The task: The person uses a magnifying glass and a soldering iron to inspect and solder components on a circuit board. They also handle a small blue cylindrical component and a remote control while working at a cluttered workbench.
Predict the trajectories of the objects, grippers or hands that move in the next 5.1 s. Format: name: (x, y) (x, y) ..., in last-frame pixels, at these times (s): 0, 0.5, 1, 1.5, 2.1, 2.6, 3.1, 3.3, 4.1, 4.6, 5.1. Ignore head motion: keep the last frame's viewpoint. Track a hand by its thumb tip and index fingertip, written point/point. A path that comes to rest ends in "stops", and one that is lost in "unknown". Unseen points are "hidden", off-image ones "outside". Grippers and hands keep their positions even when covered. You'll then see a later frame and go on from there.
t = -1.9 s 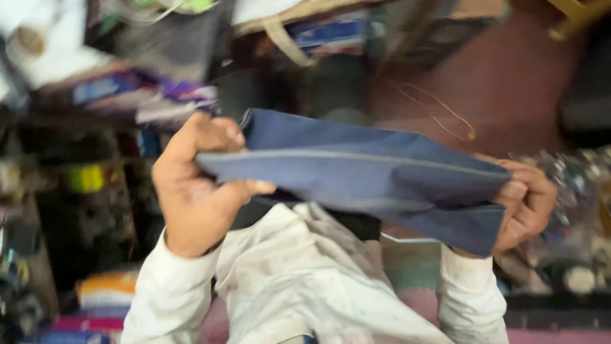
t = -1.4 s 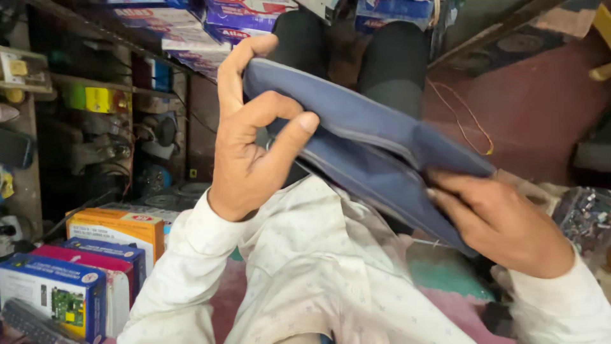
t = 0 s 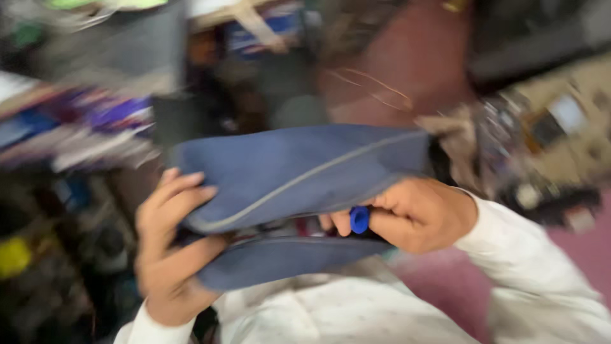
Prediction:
navy blue zip pouch: (301, 201) (407, 187) (388, 180) (397, 148) hidden hidden hidden hidden hidden hidden (396, 135)
small blue solder wire spool: (359, 220) outside hidden hidden (42, 131) outside outside outside outside outside (13, 18)
left hand: (251, 259)/(229, 234) (412, 186)/(425, 157) (406, 177)/(414, 153) (257, 141)/(253, 131) (55, 151)/outside outside outside outside outside outside outside
right hand: (378, 219)/(350, 230) outside (421, 184)/(431, 175) (402, 115)/(405, 108) (65, 132)/(36, 109) outside outside outside outside outside outside

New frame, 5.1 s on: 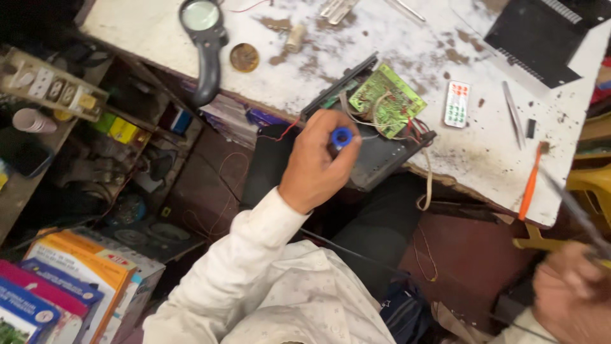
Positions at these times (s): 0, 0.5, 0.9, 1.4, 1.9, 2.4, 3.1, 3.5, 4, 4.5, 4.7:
small blue solder wire spool: (341, 139) (385, 103) (391, 98) (389, 91) stops
yellow soldering iron: (594, 239) (541, 160) (526, 130) (514, 114) (506, 115) (507, 111) (505, 111) (513, 108) (506, 106) (505, 101) (508, 101)
left hand: (355, 138)/(348, 131) (392, 104)/(388, 95) (397, 99)/(392, 91) (396, 91)/(391, 82) stops
right hand: (606, 260)/(601, 247) (559, 163)/(557, 166) (542, 127)/(541, 127) (529, 105)/(525, 104) (522, 108)/(518, 108) (520, 100)/(513, 102) (518, 104)/(514, 104) (530, 100)/(527, 101) (521, 97)/(517, 99) (521, 90)/(515, 94) (523, 91)/(517, 94)

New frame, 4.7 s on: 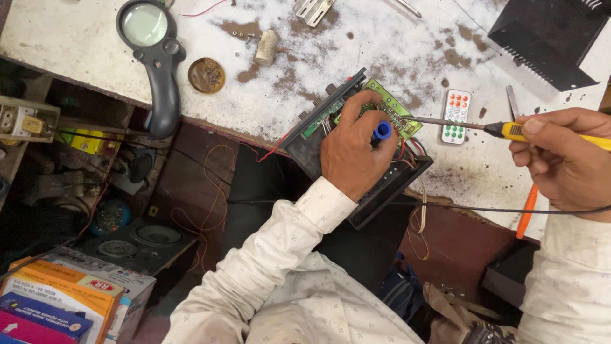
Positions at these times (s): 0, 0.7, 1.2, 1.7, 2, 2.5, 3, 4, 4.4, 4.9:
small blue solder wire spool: (382, 131) (383, 130) (364, 144) (394, 194) (358, 148) (358, 132) (358, 131) (360, 132) stops
yellow soldering iron: (514, 131) (515, 129) (552, 132) (470, 170) (495, 134) (524, 124) (502, 121) stops
left hand: (391, 130)/(384, 125) (391, 129)/(384, 124) (380, 144)/(376, 135) (404, 204)/(416, 189) (381, 145)/(374, 133) (375, 118)/(373, 113) (374, 119)/(373, 113) (377, 117)/(373, 112) stops
right hand: (533, 128)/(526, 132) (535, 126)/(529, 131) (575, 136)/(559, 147) (439, 183)/(448, 181) (498, 157)/(495, 137) (555, 123)/(547, 129) (530, 121)/(514, 122) (527, 117)/(514, 115) (531, 114)/(517, 114) (532, 119)/(518, 115)

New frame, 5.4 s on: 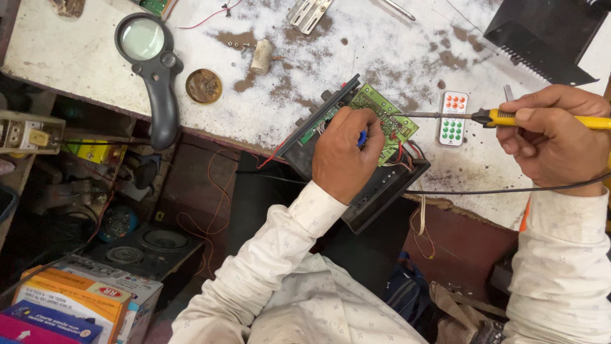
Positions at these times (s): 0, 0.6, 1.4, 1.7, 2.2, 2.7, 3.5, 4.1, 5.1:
small blue solder wire spool: (362, 139) (360, 140) (366, 138) (368, 137) (353, 126) (367, 156) (374, 153) stops
yellow soldering iron: (502, 118) (505, 118) (502, 116) (501, 115) (516, 118) (509, 122) stops
left hand: (377, 126)/(373, 120) (377, 126)/(372, 122) (379, 123)/(375, 120) (380, 124)/(377, 122) (372, 111)/(366, 105) (382, 140)/(375, 138) (389, 135)/(380, 135) stops
right hand: (529, 117)/(515, 117) (532, 114)/(520, 114) (528, 112)/(514, 114) (528, 111)/(517, 111) (543, 116)/(534, 120) (537, 120)/(525, 123) (535, 122)/(520, 125) stops

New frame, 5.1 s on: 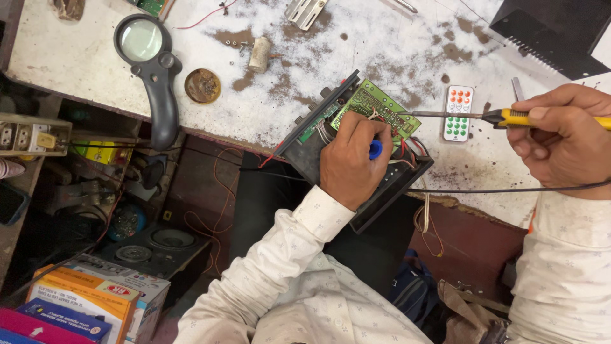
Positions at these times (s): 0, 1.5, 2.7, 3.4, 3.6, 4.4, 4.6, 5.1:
yellow soldering iron: (513, 118) (516, 117) (532, 126) (528, 131) (525, 131) (521, 132) stops
left hand: (391, 131)/(381, 131) (393, 127)/(384, 128) (392, 141)/(388, 135) (397, 140)/(391, 133) stops
right hand: (539, 115)/(526, 118) (542, 114)/(529, 115) (560, 127)/(548, 128) (554, 133)/(545, 134) (551, 133)/(542, 135) (547, 131)/(532, 131) stops

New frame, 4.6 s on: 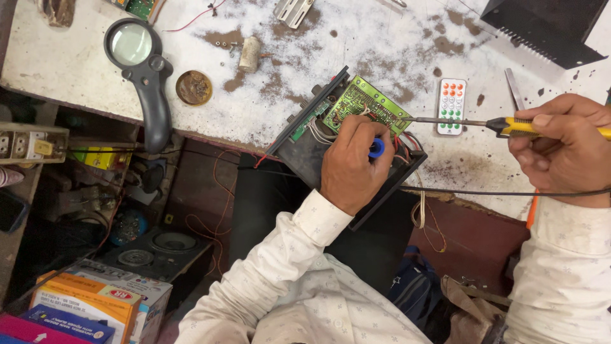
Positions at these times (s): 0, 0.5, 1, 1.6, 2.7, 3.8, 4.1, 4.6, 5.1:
small blue solder wire spool: (376, 147) (379, 146) (377, 147) (363, 176) (253, 97) stops
yellow soldering iron: (516, 126) (515, 127) (518, 127) (554, 186) (554, 258) (570, 217) (543, 209) (511, 199) (562, 262)
black magnifying glass: (146, 76) (146, 76) (146, 76) (146, 76) (146, 79) (399, 155) (403, 156) (402, 160) (391, 172)
left hand: (389, 136)/(383, 130) (392, 135)/(385, 130) (390, 136)/(384, 131) (382, 174)/(375, 166) (173, 110)/(138, 113) (392, 191)/(392, 176) (393, 191)/(396, 168) (391, 193)/(387, 177) (386, 200)/(392, 175)
right hand: (545, 122)/(528, 125) (543, 123)/(529, 127) (546, 125)/(531, 129) (572, 202)/(566, 206) (601, 268)/(554, 268) (596, 227)/(580, 228) (565, 220)/(558, 222) (532, 206)/(528, 210) (583, 267)/(580, 269)

